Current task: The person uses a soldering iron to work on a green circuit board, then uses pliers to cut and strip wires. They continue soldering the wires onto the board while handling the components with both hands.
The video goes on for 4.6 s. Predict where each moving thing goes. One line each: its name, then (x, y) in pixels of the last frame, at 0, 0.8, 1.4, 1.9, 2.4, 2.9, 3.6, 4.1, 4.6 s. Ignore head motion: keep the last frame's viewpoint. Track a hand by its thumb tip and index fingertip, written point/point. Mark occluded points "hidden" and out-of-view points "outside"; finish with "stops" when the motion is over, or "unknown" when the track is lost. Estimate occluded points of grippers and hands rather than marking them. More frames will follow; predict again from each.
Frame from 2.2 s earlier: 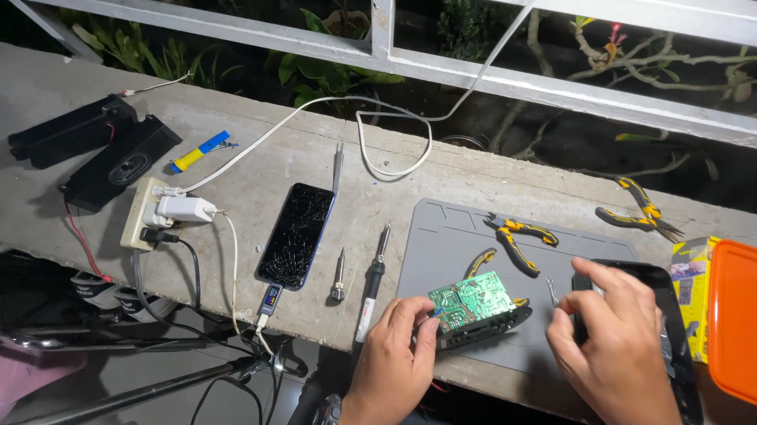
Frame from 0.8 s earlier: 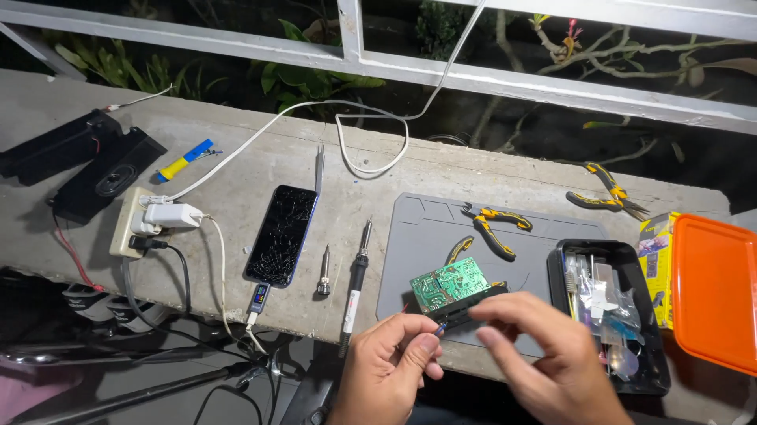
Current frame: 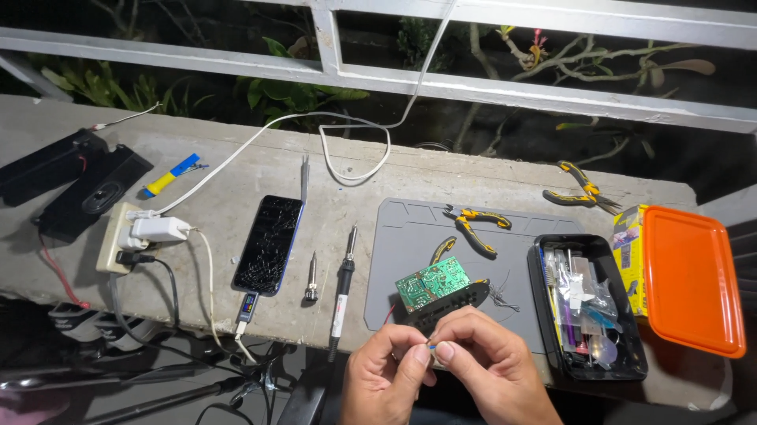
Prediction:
yellow and black side cutters: (473, 224) (463, 216) (511, 238) (465, 368) (465, 377) stops
short blue wire: (431, 347) (410, 331) (394, 323) (432, 353) stops
left hand: (424, 348)/(428, 353) (409, 337)/(410, 335) (393, 330)/(392, 327) (431, 358)/(430, 358) (430, 361)/(432, 363) stops
right hand: (441, 347)/(438, 354) (463, 233)/(468, 212) (518, 230)/(481, 219) (462, 384)/(444, 351) (456, 384)/(441, 356) stops

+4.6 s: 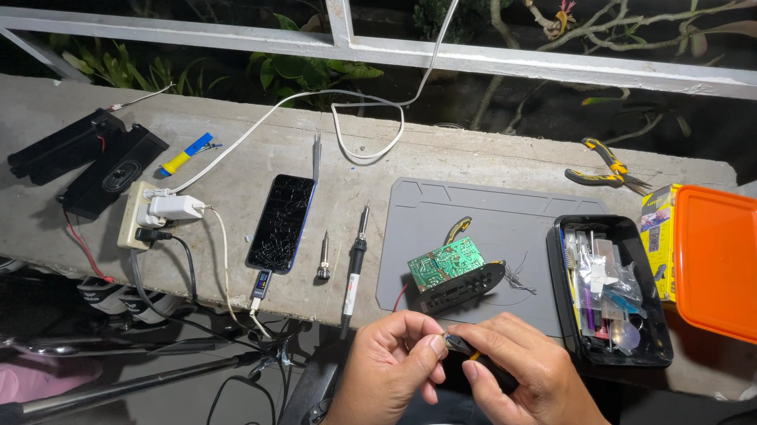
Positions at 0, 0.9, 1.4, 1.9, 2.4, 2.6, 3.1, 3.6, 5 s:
yellow and black side cutters: (477, 355) (478, 359) (472, 358) (463, 356) stops
short blue wire: (446, 336) (447, 339) (441, 337) (436, 330) stops
left hand: (443, 339)/(444, 343) (440, 342)/(440, 342) (438, 341)/(439, 343) (432, 332)/(439, 342) stops

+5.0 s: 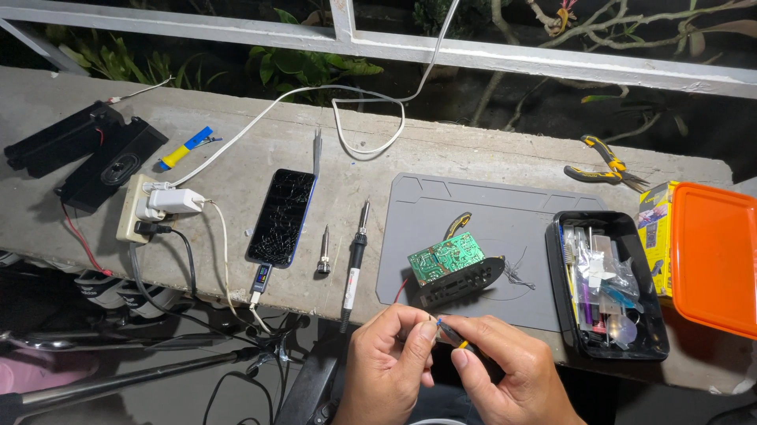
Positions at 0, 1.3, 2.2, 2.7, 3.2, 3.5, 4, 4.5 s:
yellow and black side cutters: (462, 345) (465, 343) (522, 195) (488, 184) (499, 194) stops
short blue wire: (435, 320) hidden (406, 306) (398, 286) (420, 310) (424, 314) (424, 308) (338, 305)
left hand: (430, 324)/(435, 337) (449, 339)/(444, 340) (451, 319)/(389, 332) (403, 294)/(409, 324) (419, 316)/(433, 351) (421, 320)/(438, 354) (423, 315)/(422, 317) (339, 313)/(340, 315)
right hand: (456, 353)/(444, 320) (463, 353)/(450, 320) (513, 204)/(510, 180) (477, 198)/(491, 175) (435, 312)/(420, 297) (431, 310)/(436, 319) (432, 293)/(440, 309) (372, 276)/(378, 284)

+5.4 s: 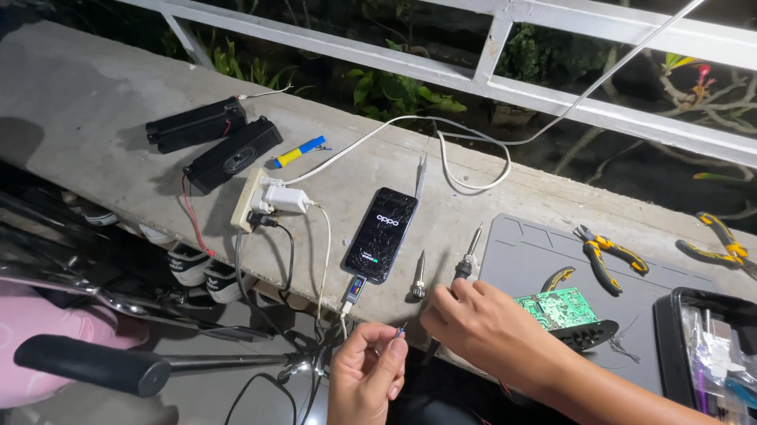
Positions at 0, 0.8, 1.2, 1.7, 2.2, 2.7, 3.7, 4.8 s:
green circuit board with black panel: (563, 316) (563, 316) (582, 321) (588, 343) (586, 340) (586, 339) (584, 339) (566, 315)
black and white soldering iron: (465, 269) (677, 340) (641, 321) (658, 355) (659, 349) (657, 348) (656, 348) hidden
short blue wire: (400, 332) (507, 328) (539, 350) (532, 342) (538, 334) (535, 328) (542, 335) hidden
left hand: (401, 342)/(399, 343) (517, 347)/(518, 339) (528, 352)/(547, 347) (517, 350)/(538, 333) (531, 334)/(535, 330) (528, 332)/(550, 326) (537, 333)/(543, 338) (527, 318)/(532, 320)
right hand: (446, 317)/(442, 319) (638, 375)/(639, 347) (631, 368)/(623, 346) (614, 386)/(631, 373) (614, 380)/(630, 369) stops

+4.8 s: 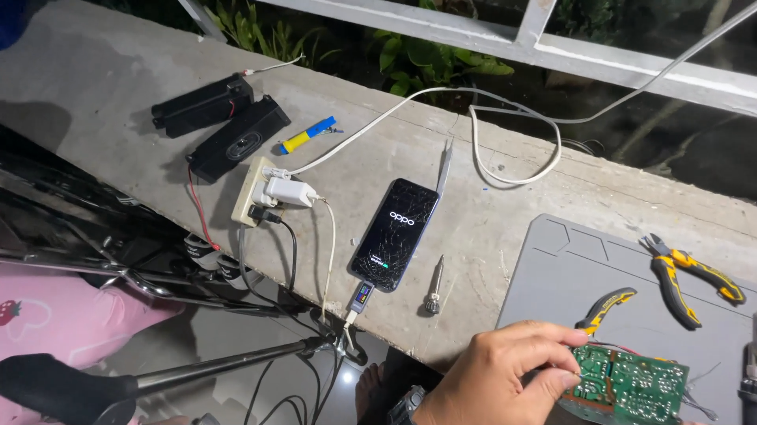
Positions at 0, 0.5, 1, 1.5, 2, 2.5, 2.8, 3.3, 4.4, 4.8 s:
green circuit board with black panel: (625, 385) (617, 380) (632, 395) (639, 390) (637, 391) (639, 394) (636, 392) (634, 388) stops
black and white soldering iron: hidden (723, 349) outside outside outside outside outside outside outside outside
left hand: (568, 370)/(574, 374) (562, 369)/(565, 370) (573, 380)/(577, 378) (577, 377)/(580, 380) (576, 385)/(586, 394) (575, 388)/(591, 396) (570, 386)/(589, 397) (567, 380)/(589, 392) (568, 376)/(588, 392) (558, 373)/(586, 391)

